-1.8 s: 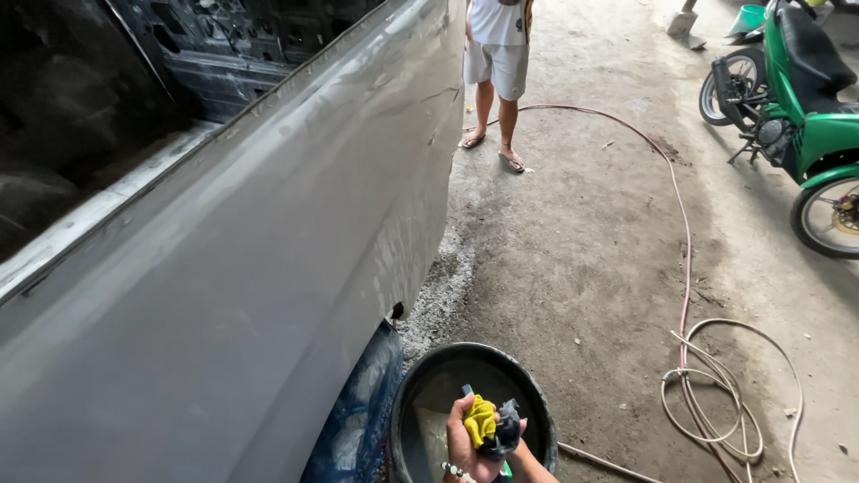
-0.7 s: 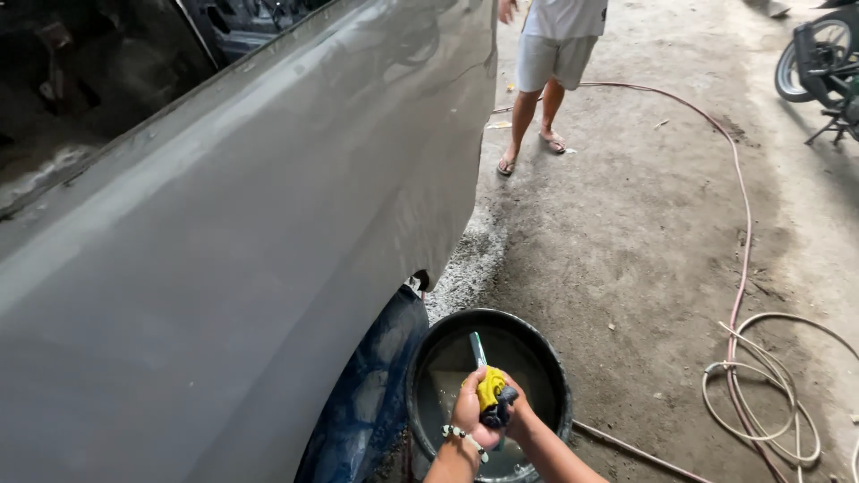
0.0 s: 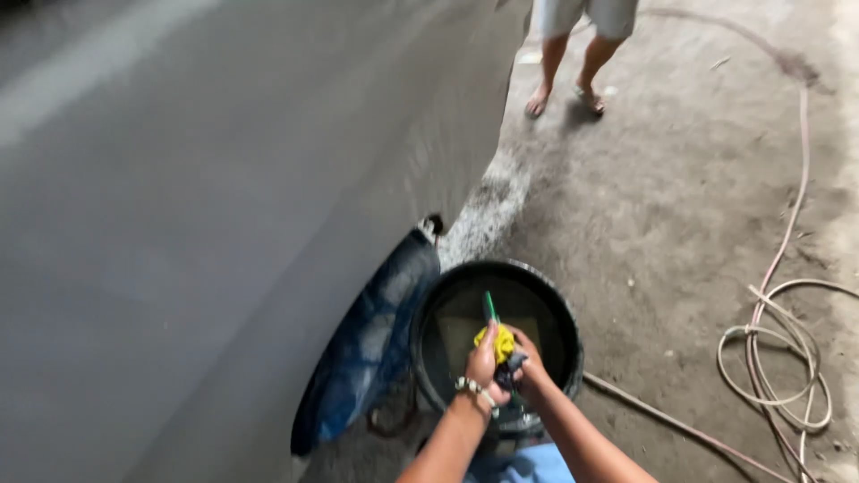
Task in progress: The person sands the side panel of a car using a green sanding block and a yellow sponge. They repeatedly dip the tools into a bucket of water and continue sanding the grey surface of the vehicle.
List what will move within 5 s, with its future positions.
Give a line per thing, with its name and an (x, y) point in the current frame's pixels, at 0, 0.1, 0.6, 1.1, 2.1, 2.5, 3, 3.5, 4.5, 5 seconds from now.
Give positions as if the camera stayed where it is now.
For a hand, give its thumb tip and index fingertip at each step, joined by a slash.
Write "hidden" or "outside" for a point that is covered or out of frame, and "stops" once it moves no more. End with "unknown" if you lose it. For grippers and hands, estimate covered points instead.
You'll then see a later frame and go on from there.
green sanding block: (495, 342) (494, 341) (479, 321) (513, 333) (488, 334) (476, 342) (374, 353) (258, 431) (218, 185) (177, 192)
yellow and dark sponge: (501, 350) (501, 349) (513, 334) (473, 331) (491, 316) (496, 333) (122, 316) outside (11, 233) outside
left hand: (489, 326)/(504, 336) (491, 322)/(509, 338) (508, 310)/(511, 313) (490, 337)/(464, 325) (496, 304)/(487, 299) (507, 319)/(482, 312) (157, 324)/(117, 299) outside (25, 266)/(5, 199) outside
right hand: (507, 341)/(497, 326) (503, 338)/(497, 325) (491, 337)/(485, 325) (507, 326)/(514, 312) (489, 330)/(477, 336) (488, 320)/(477, 325) (378, 328)/(361, 341) (245, 426)/(256, 378) (208, 210)/(243, 144) (166, 211)/(187, 140)

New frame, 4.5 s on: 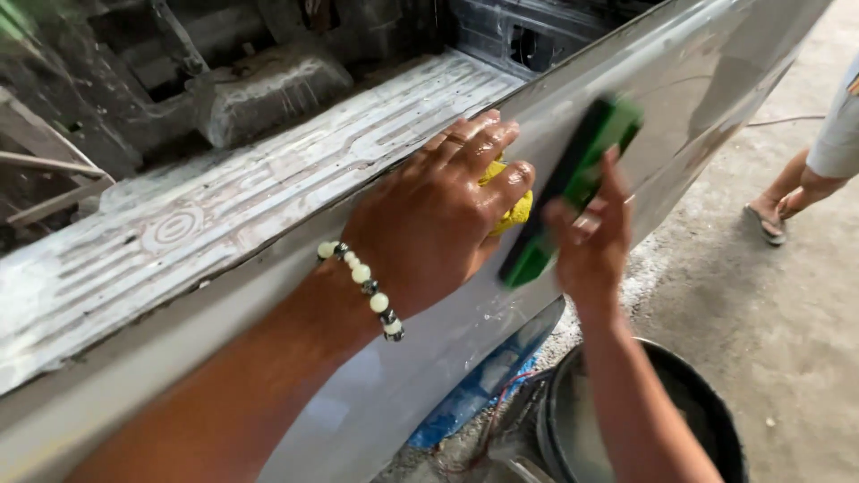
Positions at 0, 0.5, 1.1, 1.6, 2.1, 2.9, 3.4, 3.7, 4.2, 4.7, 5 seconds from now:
green sanding block: (570, 190) (568, 191) (317, 443) (354, 417) (438, 359) (411, 370) (424, 399) (373, 422) (463, 307) (354, 420) (431, 336)
yellow and dark sponge: (506, 196) (491, 227) (257, 453) (259, 452) (265, 442) (279, 459) (295, 433) (305, 445) (287, 453) (293, 450) (159, 450)
left hand: (493, 223)/(525, 169) (482, 265)/(517, 206) (250, 464)/(273, 427) (252, 473)/(267, 405) (252, 451)/(272, 400) (274, 470)/(288, 407) (284, 452)/(308, 385) (291, 443)/(317, 383) (271, 445)/(304, 391) (282, 446)/(300, 395) outside/(229, 470)
right hand: (558, 210)/(607, 160) (545, 203)/(611, 150) (288, 448)/(312, 417) (336, 422)/(387, 380) (427, 363)/(476, 326) (396, 378)/(445, 334) (404, 401)/(470, 373) (356, 425)/(423, 377) (438, 317)/(507, 273) (333, 432)/(388, 392) (400, 352)/(453, 311)

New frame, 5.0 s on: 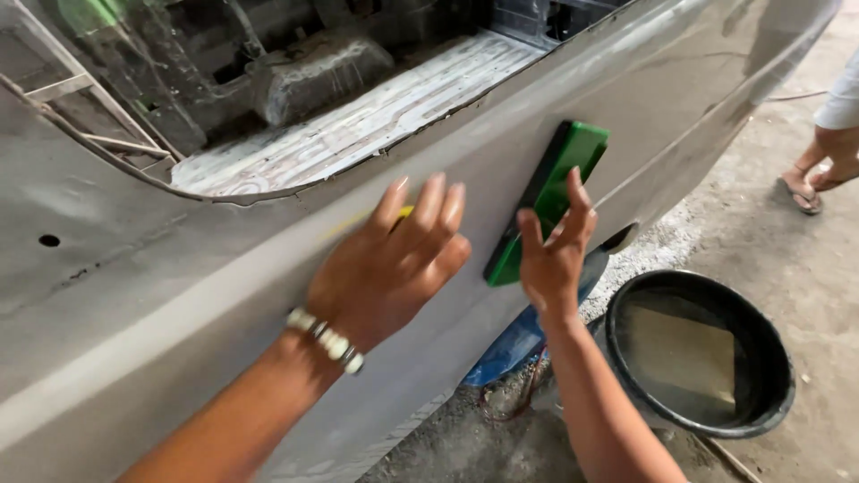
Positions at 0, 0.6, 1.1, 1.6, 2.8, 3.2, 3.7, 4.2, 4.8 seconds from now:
green sanding block: (546, 203) (485, 247) (397, 292) (436, 312) (472, 311) (429, 334) (350, 388) (227, 443) outside
yellow and dark sponge: (405, 217) (432, 203) (240, 380) (258, 347) (308, 343) (231, 379) (122, 430) outside outside
left hand: (449, 251)/(452, 234) (423, 218)/(438, 201) (228, 379)/(242, 357) (256, 367)/(267, 334) (308, 363)/(312, 329) (313, 370)/(316, 333) (108, 430)/(107, 402) outside/(64, 471) outside
right hand: (517, 220)/(567, 179) (460, 261)/(512, 224) (366, 315)/(401, 271) (409, 314)/(460, 275) (462, 308)/(507, 283) (408, 336)/(454, 292) (330, 394)/(385, 355) (215, 446)/(242, 410) outside/(221, 472)

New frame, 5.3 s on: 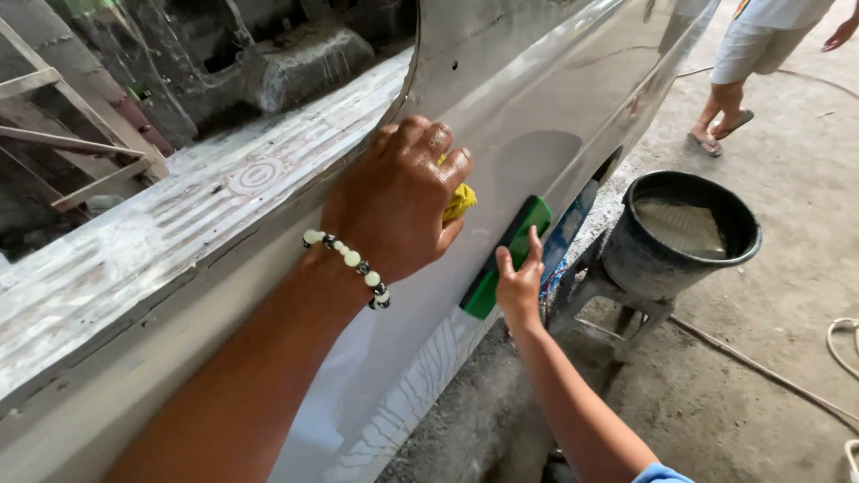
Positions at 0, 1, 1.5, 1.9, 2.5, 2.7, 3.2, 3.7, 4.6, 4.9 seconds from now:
green sanding block: (506, 256) (423, 298) (424, 291) (439, 295) (488, 177) (374, 295) (463, 298) (472, 303) (451, 337) (447, 348)
yellow and dark sponge: (455, 199) (421, 198) (400, 210) (365, 291) (306, 276) (328, 287) (386, 302) hidden hidden hidden
left hand: (457, 220)/(458, 168) (430, 221)/(422, 164) (416, 239)/(414, 222) (391, 295)/(388, 279) (314, 297)/(310, 259) (330, 313)/(327, 264) (372, 303)/(379, 268) (391, 357)/(391, 330) (395, 373)/(388, 348) (395, 375)/(389, 349)
right hand: (492, 259)/(526, 233) (400, 326)/(433, 281) (405, 312)/(438, 270) (426, 305)/(453, 266) (443, 205)/(489, 153) (351, 318)/(379, 262) (448, 300)/(494, 255) (464, 297)/(499, 266) (450, 330)/(483, 306) (436, 349)/(467, 320)

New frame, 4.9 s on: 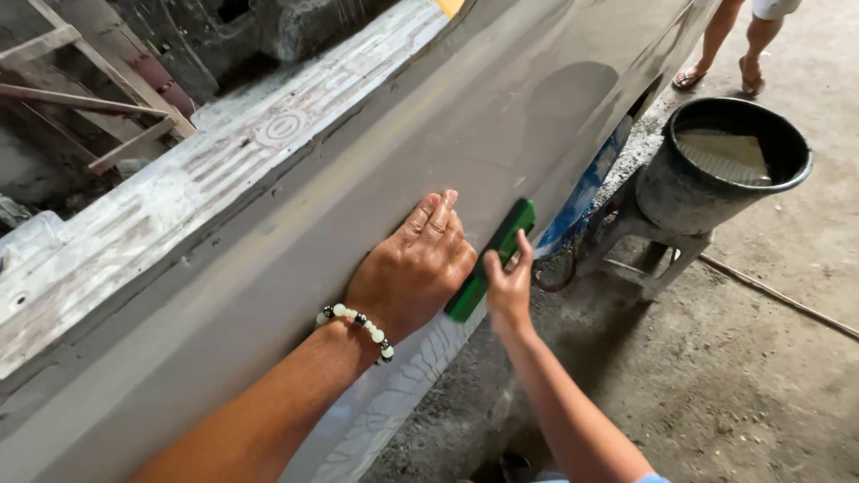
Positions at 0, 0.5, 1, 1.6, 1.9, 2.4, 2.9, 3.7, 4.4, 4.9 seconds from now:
green sanding block: (490, 260) (484, 265) (469, 268) (434, 286) (409, 290) (325, 340) (366, 291) (361, 365) (425, 353) (398, 347)
yellow and dark sponge: hidden hidden (402, 184) (354, 243) (324, 280) (260, 359) (269, 335) (299, 326) (306, 341) (286, 339)
left hand: (456, 261)/(449, 239) (457, 266)/(451, 248) (468, 215)/(462, 182) (471, 135)/(467, 110) (342, 231)/(335, 220) (281, 354)/(265, 290) (283, 358)/(274, 297) (306, 332)/(307, 288) (306, 346)/(309, 295) (290, 353)/(291, 305)
right hand: (480, 261)/(508, 234) (481, 256)/(512, 232) (450, 278)/(491, 235) (413, 311)/(442, 265) (387, 307)/(426, 259) (307, 359)/(325, 303) (349, 318)/(374, 269) (357, 367)/(387, 327) (410, 352)/(458, 314) (389, 357)/(425, 311)

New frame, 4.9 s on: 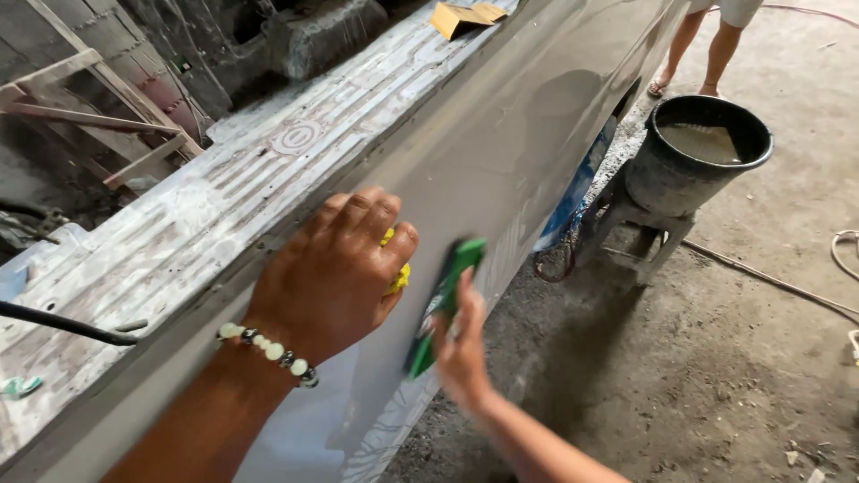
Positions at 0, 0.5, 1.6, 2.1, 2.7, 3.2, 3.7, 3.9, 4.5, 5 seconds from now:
green sanding block: (444, 307) (451, 292) (536, 134) (503, 166) (559, 78) (556, 144) (543, 166) (488, 238) (560, 95) (602, 38)
yellow and dark sponge: (395, 263) (399, 256) (409, 246) (474, 172) (488, 165) (500, 159) (497, 147) (495, 153) hidden hidden
left hand: (396, 276)/(400, 235) (400, 260)/(405, 223) (402, 247)/(413, 219) (467, 166)/(477, 133) (493, 155)/(504, 130) (493, 151)/(500, 130) (495, 157)/(499, 135) (493, 162)/(498, 137) (492, 172)/(489, 141) (540, 127)/(538, 107)
right hand: (436, 318)/(467, 274) (435, 310)/(466, 267) (524, 138)/(560, 97) (494, 177)/(522, 127) (551, 83)/(576, 47) (549, 143)/(570, 121) (544, 156)/(561, 138) (473, 263)/(492, 227) (550, 108)/(574, 73) (593, 49)/(617, 19)

